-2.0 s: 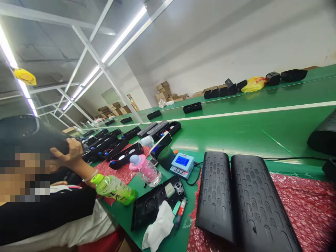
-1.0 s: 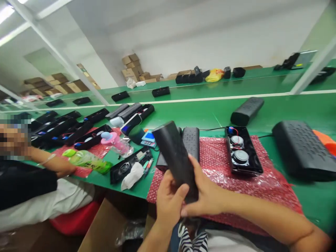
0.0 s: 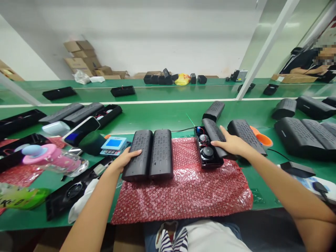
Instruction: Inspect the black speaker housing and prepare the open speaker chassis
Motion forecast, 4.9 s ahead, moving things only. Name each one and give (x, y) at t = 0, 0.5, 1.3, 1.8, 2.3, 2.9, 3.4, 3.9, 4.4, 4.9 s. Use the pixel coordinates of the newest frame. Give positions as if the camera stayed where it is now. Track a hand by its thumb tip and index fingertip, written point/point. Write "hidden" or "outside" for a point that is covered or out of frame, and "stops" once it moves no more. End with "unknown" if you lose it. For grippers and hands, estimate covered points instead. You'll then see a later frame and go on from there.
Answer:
black patterned speaker housing: (139, 155) (141, 149) (150, 132) (126, 127) (128, 122) (124, 127) (124, 128) (128, 125) (131, 128) (132, 129)
black speaker cover shell: (215, 137) (206, 144) (189, 137) stops
right hand: (210, 140)/(220, 128) (198, 149)/(208, 135) (157, 117)/(153, 108) (131, 132)/(131, 104) (139, 139)/(139, 104) (139, 141)/(142, 104) (138, 139)/(139, 106) (136, 140)/(141, 105) (133, 137)/(142, 103) (134, 137)/(142, 104)

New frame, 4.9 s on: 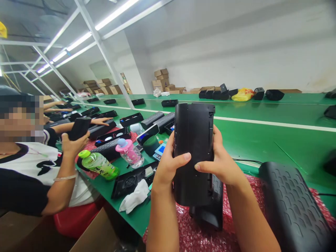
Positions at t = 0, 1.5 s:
left hand: (192, 151)/(186, 131) (197, 151)/(180, 126)
right hand: (194, 164)/(207, 123) (197, 149)/(203, 122)

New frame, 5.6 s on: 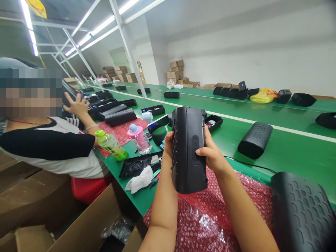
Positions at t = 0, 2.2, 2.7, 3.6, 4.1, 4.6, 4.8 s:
black patterned speaker housing: (188, 150) (183, 147) (197, 137) (206, 134) (206, 135) (204, 136) (200, 137)
left hand: (172, 129)/(190, 131) (168, 124)/(176, 124) (193, 129)/(184, 117) (214, 152)/(183, 114) (214, 152)/(183, 114) (213, 153)/(181, 115) (211, 150)/(181, 116)
right hand: (195, 151)/(199, 120) (195, 154)/(189, 126) (205, 143)/(200, 128) (206, 149)/(211, 119) (207, 148)/(210, 119) (205, 149)/(209, 119) (203, 147)/(205, 122)

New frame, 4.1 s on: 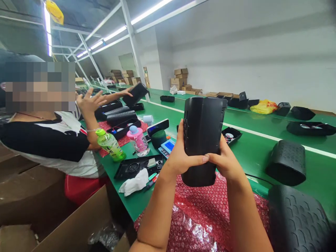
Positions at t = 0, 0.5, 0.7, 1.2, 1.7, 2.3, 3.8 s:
right hand: (203, 154)/(208, 125) (201, 155)/(207, 126) (200, 153)/(203, 128) (200, 155)/(203, 128) (203, 155)/(204, 129) (203, 154)/(201, 134) (204, 155)/(202, 134)

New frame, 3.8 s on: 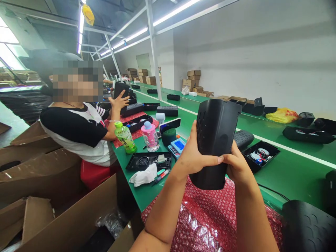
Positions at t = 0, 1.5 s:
right hand: (218, 156)/(217, 136) (223, 137)/(217, 131)

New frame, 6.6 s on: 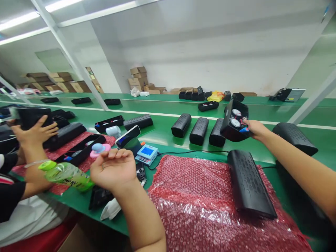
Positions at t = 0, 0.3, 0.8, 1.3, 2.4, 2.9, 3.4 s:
black speaker cover shell: (250, 182) (250, 182) (250, 182) (245, 174) (243, 175) (220, 167) (218, 165)
black patterned speaker housing: (307, 193) (307, 193) (307, 193) (320, 190) (315, 189) (316, 190) hidden
left hand: (104, 155)/(106, 155) (180, 155)/(176, 147) (183, 165)/(178, 150) (286, 198)/(276, 175) (248, 174)/(243, 173) (230, 187)/(222, 166) (228, 183)/(219, 166)

